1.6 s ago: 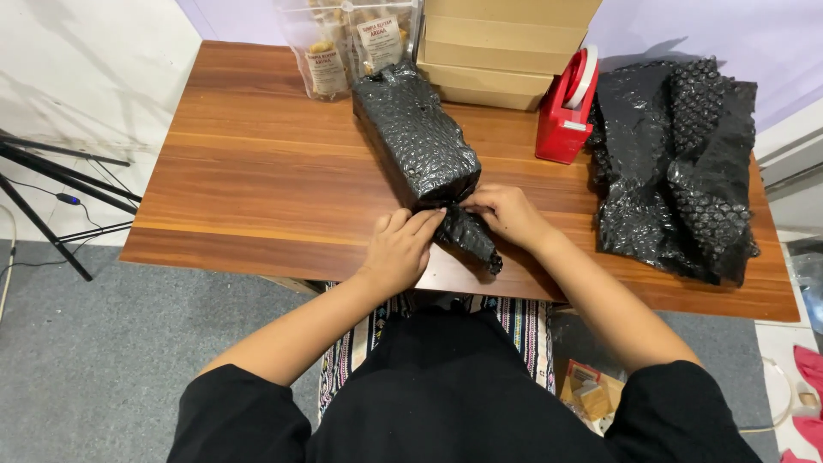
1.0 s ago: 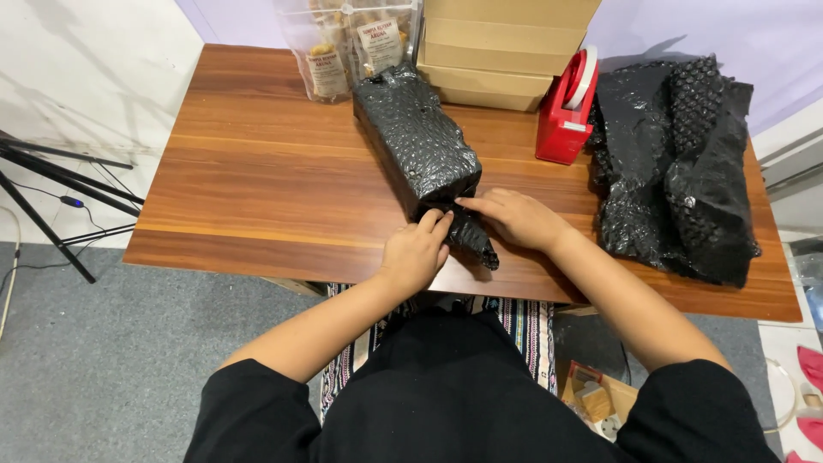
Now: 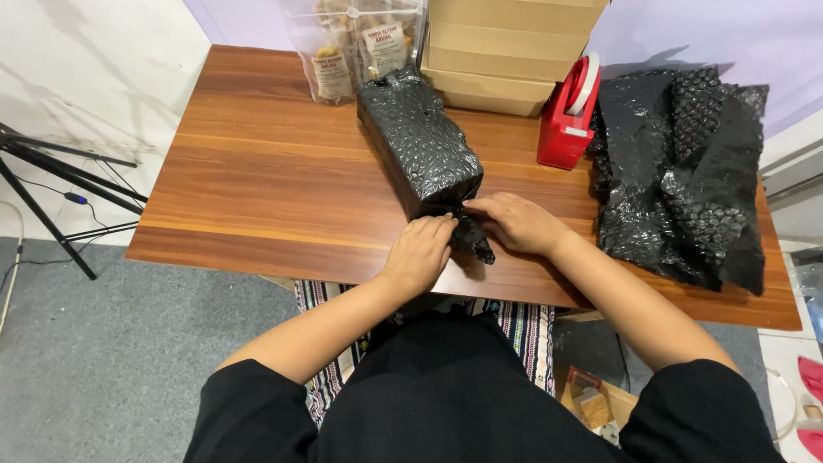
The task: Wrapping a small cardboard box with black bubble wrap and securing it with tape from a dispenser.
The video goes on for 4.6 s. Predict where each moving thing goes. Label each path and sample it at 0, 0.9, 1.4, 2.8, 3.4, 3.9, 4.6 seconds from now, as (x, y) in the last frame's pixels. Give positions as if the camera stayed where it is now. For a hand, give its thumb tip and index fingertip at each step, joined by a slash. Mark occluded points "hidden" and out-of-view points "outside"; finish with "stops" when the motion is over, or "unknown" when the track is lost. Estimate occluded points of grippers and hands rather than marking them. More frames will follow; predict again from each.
left hand: (447, 243)/(457, 221) (447, 249)/(454, 218) (428, 249)/(438, 223) (404, 245)/(415, 237) (416, 245)/(427, 232) (416, 223)/(419, 210) (414, 200)/(407, 197)
right hand: (482, 223)/(467, 200) (474, 215)/(460, 212) (463, 228)/(455, 220) (445, 233)/(447, 201) (450, 220)/(446, 202) (444, 223)/(444, 202) (434, 212)/(446, 199)

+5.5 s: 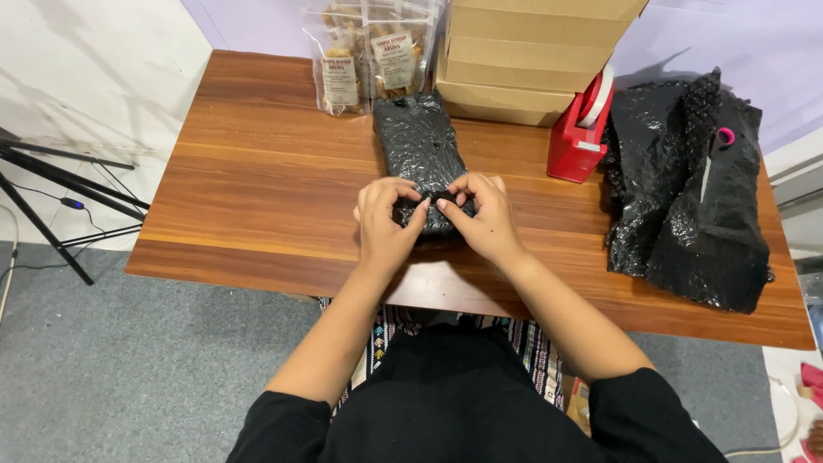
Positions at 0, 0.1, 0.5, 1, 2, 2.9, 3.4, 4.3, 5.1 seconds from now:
box wrapped in black bubble wrap: (420, 165) (420, 163) (421, 165) (423, 169) (402, 189) (429, 208) (435, 212) (441, 212) (468, 202)
left hand: (427, 202)/(416, 200) (424, 204)/(410, 199) (423, 199)/(408, 180) (420, 201)/(410, 180) (336, 136)/(335, 127) (387, 266)/(367, 219) (421, 291)/(391, 259) (417, 176)/(431, 154) (421, 187)/(424, 167)
right hand: (438, 204)/(451, 194) (440, 205)/(452, 192) (440, 203)/(446, 183) (438, 202)/(440, 189) (433, 238)/(441, 214) (491, 185)/(471, 162) (450, 237)/(439, 161) (450, 230)/(447, 157) (485, 201)/(445, 157)

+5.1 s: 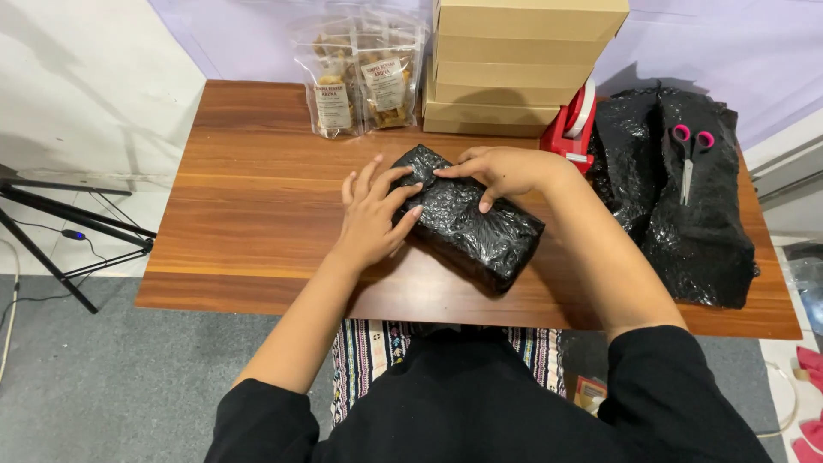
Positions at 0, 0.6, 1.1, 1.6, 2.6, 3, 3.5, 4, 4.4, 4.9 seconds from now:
strip of clear tape: hidden hidden hidden hidden (576, 167) (574, 168) (571, 169) (553, 177) (490, 167) (438, 169)
left hand: (419, 209)/(420, 189) (416, 205)/(422, 185) (405, 192)/(423, 188) (404, 193)/(422, 186) (404, 192)/(423, 183) (404, 191)/(424, 181) (403, 189)/(425, 179) (410, 192)/(427, 176) (412, 199)/(430, 188) (404, 213)/(421, 181)
right hand: (480, 217)/(440, 176) (586, 163)/(590, 151) (581, 150)/(579, 156) (577, 152)/(578, 155) (580, 165)/(582, 168) (580, 169)/(580, 172) (570, 174)/(568, 175) (556, 176)/(552, 172) (498, 168)/(495, 141) (438, 170)/(437, 144)

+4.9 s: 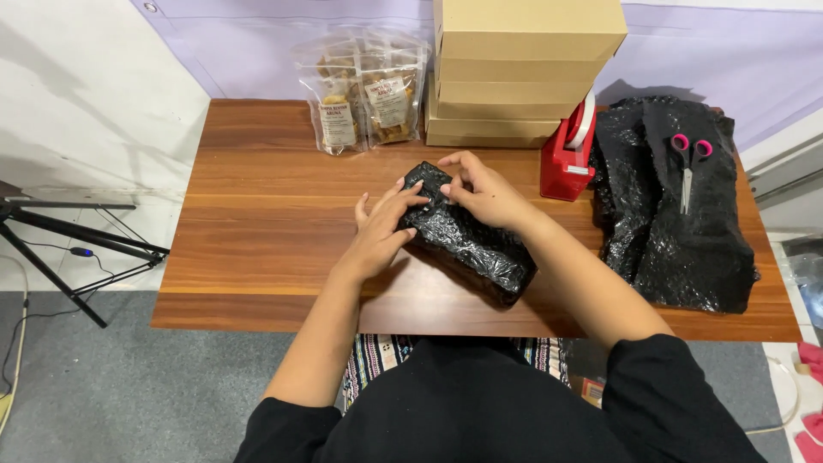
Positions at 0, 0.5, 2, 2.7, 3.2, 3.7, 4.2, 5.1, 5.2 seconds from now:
strip of clear tape: (445, 188) (443, 189) (433, 201) hidden hidden hidden hidden hidden hidden
left hand: (414, 233)/(428, 201) (408, 235)/(428, 209) (409, 237)/(427, 210) (409, 238)/(425, 208) (409, 237)/(426, 199) (407, 238)/(426, 202) (408, 239)/(426, 199) (437, 232)/(441, 207) (428, 211)/(438, 200)
right hand: (445, 189)/(443, 164) (447, 190)/(452, 167) (433, 201)/(435, 195) (435, 204)/(432, 199) (439, 205)/(434, 200) (437, 212)/(447, 197) (441, 211)/(457, 205) (491, 231)/(505, 202) (506, 220)/(517, 191)

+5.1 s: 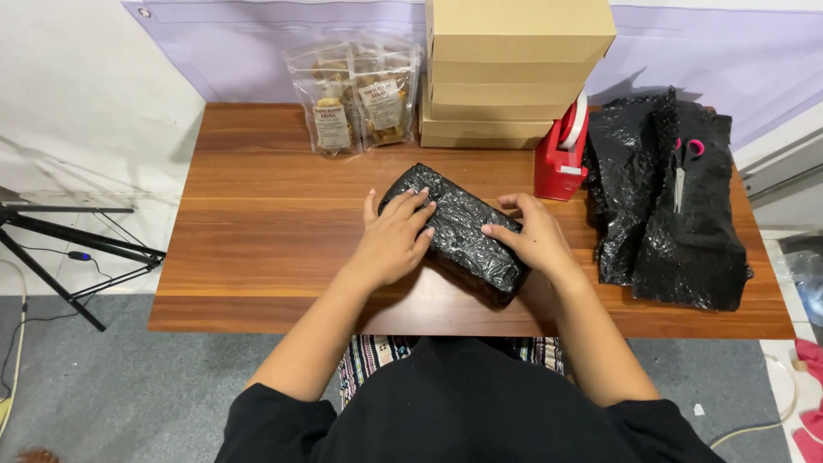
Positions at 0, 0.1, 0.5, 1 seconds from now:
box wrapped in black bubble wrap: (457, 234) (459, 231) (463, 232) (453, 205)
left hand: (431, 233)/(435, 209) (421, 212)/(431, 201) (420, 191)/(406, 190) (397, 201)/(380, 162)
right hand: (484, 232)/(498, 203) (499, 220)/(510, 191) (525, 250)/(528, 249) (507, 254)/(543, 197)

